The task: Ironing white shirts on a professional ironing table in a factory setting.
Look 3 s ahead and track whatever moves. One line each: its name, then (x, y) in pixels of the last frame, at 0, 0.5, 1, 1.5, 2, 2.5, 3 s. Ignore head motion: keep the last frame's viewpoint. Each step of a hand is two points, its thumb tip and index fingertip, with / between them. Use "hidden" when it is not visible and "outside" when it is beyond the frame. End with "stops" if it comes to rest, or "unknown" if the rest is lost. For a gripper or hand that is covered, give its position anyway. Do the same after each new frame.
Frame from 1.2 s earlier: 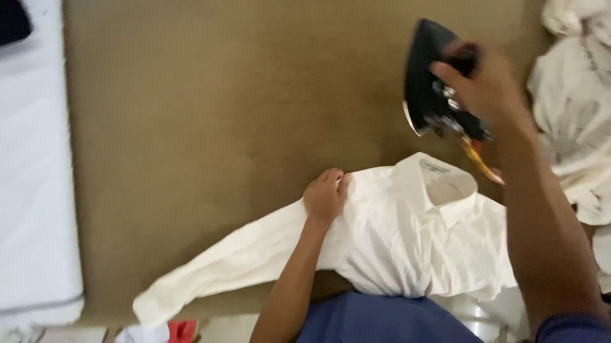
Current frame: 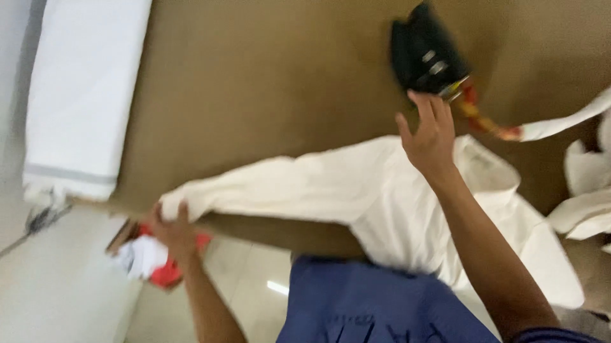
black clothes iron: (428, 55) (428, 55) (428, 55) (428, 55) (346, 179) (200, 220) (171, 198)
cream-white long-sleeved shirt: (401, 198) (375, 219) (351, 217) (370, 203) (338, 238) (287, 208) (224, 220)
left hand: (183, 202)/(158, 205) (164, 175)/(165, 184) (167, 184)/(169, 179) (171, 174)/(158, 181) (173, 208)/(160, 182) (156, 208)/(149, 180) (95, 208)/(104, 195)
right hand: (398, 113)/(409, 93) (380, 165)/(392, 143) (350, 178)/(361, 149) (409, 52)/(421, 41) (319, 172)/(355, 170) (170, 229)/(200, 216) (138, 198)/(156, 189)

